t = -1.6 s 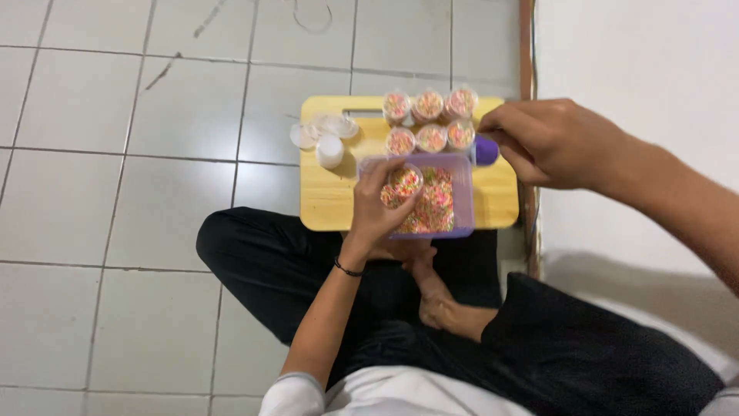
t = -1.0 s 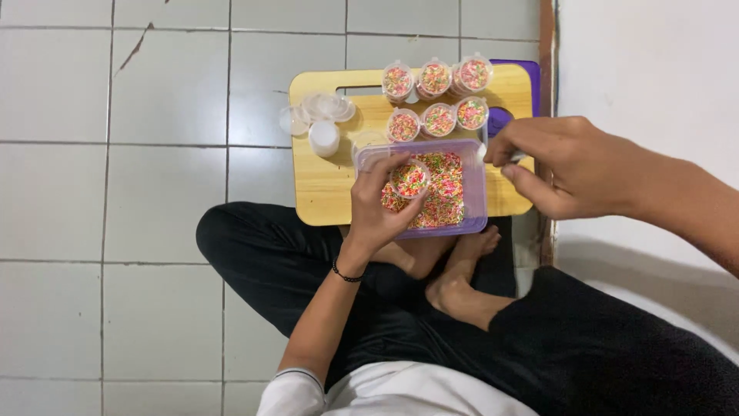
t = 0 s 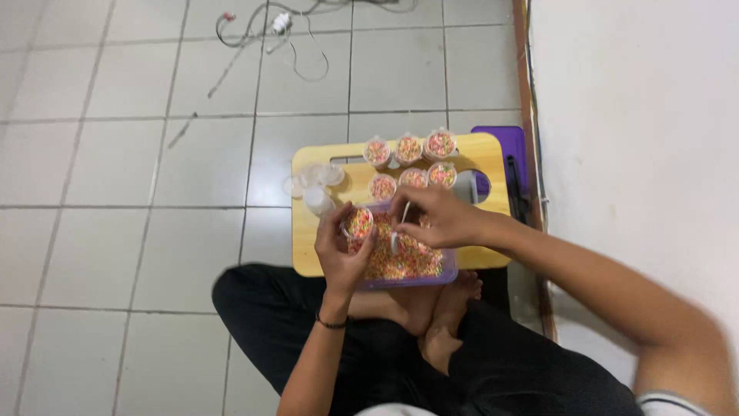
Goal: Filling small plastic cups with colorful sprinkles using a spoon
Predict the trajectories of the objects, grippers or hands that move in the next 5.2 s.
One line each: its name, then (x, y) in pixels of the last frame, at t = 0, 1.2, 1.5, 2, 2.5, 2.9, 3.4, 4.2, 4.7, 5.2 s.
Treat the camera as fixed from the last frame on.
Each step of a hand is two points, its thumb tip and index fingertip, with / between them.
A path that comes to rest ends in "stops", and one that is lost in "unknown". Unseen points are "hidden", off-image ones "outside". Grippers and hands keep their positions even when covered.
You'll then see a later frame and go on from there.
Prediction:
small clear plastic cup with hinged lid: (358, 223) (365, 230) (364, 232) (370, 233) (373, 236) stops
white plastic spoon: (400, 226) (419, 225) (390, 232) (421, 210) (430, 209) (406, 223) (421, 213) (427, 210) (437, 211) (411, 230)
left hand: (375, 228)/(348, 204) (384, 238)/(359, 208) (381, 240)/(358, 210) (386, 244)/(366, 213) (389, 246)/(372, 213) (386, 244)/(367, 213) (392, 246)/(373, 213) stops
right hand: (396, 226)/(394, 217) (420, 222)/(415, 216) (381, 223)/(375, 219) (434, 199)/(431, 193) (447, 205)/(444, 202) (408, 218)/(399, 214) (442, 207)/(437, 204) (445, 200)/(439, 196) (450, 205)/(441, 203) (413, 219)/(403, 215)

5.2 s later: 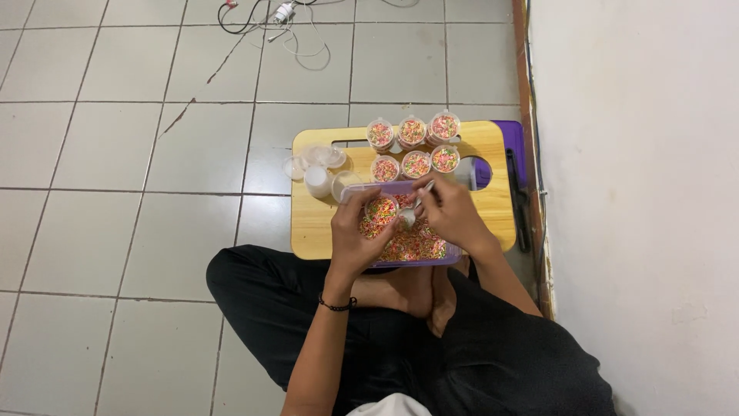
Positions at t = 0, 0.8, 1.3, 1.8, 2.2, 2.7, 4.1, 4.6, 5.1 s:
white plastic spoon: (417, 203) (409, 211) (440, 181) (423, 193) (418, 199) (423, 190) (439, 185) (441, 187) (421, 200)
right hand: (419, 191)/(409, 188) (410, 195)/(402, 194) (460, 169)/(453, 168) (432, 188)/(422, 189) (426, 189)/(415, 188) (442, 191)/(434, 189) (462, 173)/(452, 173) (455, 184)/(442, 183) (429, 190)/(420, 187)

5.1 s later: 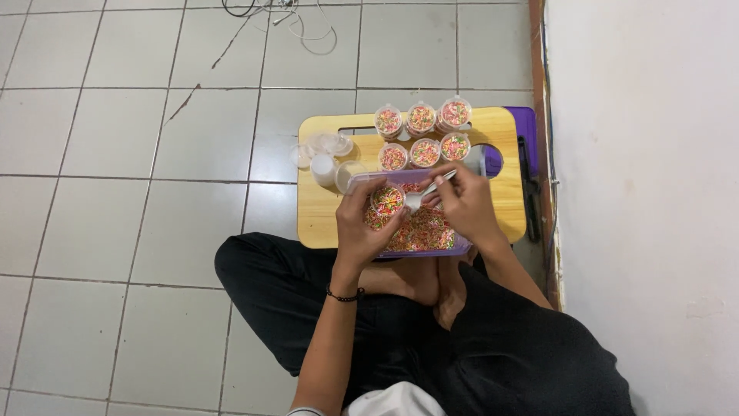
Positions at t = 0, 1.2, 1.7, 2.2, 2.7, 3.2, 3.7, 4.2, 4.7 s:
white plastic spoon: (430, 190) (430, 188) (447, 182) (414, 203) (453, 172) (437, 185) (428, 192) (442, 182) (413, 202)
right hand: (438, 179)/(428, 176) (442, 180)/(433, 176) (468, 181)/(465, 177) (416, 200)/(408, 200) (478, 164)/(473, 160) (449, 181)/(440, 178) (438, 181)/(430, 172) (466, 179)/(457, 170) (416, 201)/(407, 198)

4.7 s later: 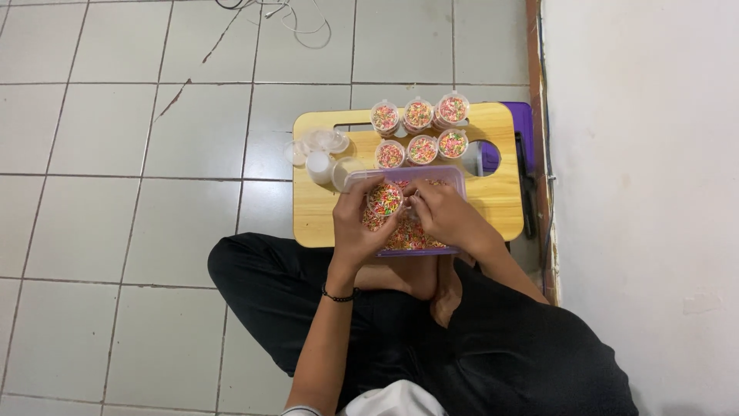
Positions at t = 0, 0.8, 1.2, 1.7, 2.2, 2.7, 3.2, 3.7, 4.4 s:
white plastic spoon: (411, 199) (440, 186) (431, 187) (434, 188) (433, 178) (423, 187) (423, 190) (422, 193) (437, 182)
right hand: (414, 198)/(405, 196) (464, 185)/(457, 178) (445, 183)/(436, 181) (450, 175)/(441, 171) (460, 177)/(453, 174) (436, 180)/(429, 180) (429, 179)/(419, 176) (430, 180)/(417, 178) (457, 170)/(448, 167)

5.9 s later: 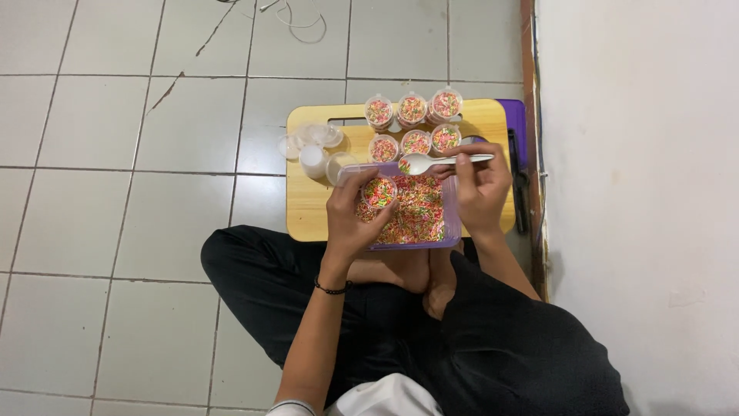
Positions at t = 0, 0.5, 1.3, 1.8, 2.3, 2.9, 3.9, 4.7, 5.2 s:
white plastic spoon: (442, 161) (428, 172) (437, 167) (442, 165) (407, 191) (432, 178) (413, 196) (433, 177) (408, 198)
right hand: (459, 155)/(458, 149) (443, 169)/(436, 167) (457, 157)/(450, 154) (462, 162)/(458, 161) (412, 181)/(404, 179) (461, 175)/(448, 175) (425, 175)/(411, 165) (469, 173)/(461, 157) (414, 185)/(401, 178)

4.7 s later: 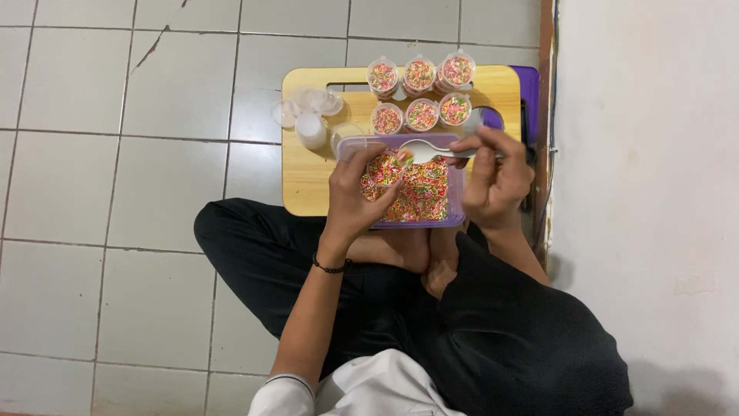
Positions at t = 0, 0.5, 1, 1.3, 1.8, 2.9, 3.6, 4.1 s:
small clear plastic cup with hinged lid: (383, 169) (382, 171) (388, 174) (387, 182) (379, 178) (392, 175) (385, 190) (398, 187)
white plastic spoon: (445, 153) (414, 173) hidden hidden hidden hidden hidden hidden
left hand: (401, 183)/(384, 143) (401, 185)/(382, 145) (400, 191)/(378, 136) (395, 196)/(337, 142) (389, 191)/(363, 181) (396, 188)/(380, 172) (387, 196)/(382, 188) (399, 194)/(398, 189)
right hand: (485, 149)/(476, 131) (421, 159)/(408, 151) (402, 157)/(397, 110) (383, 159)/(372, 165) (395, 178)/(390, 177) (409, 179)/(406, 172) (402, 202)/(393, 188) (415, 192)/(400, 185)

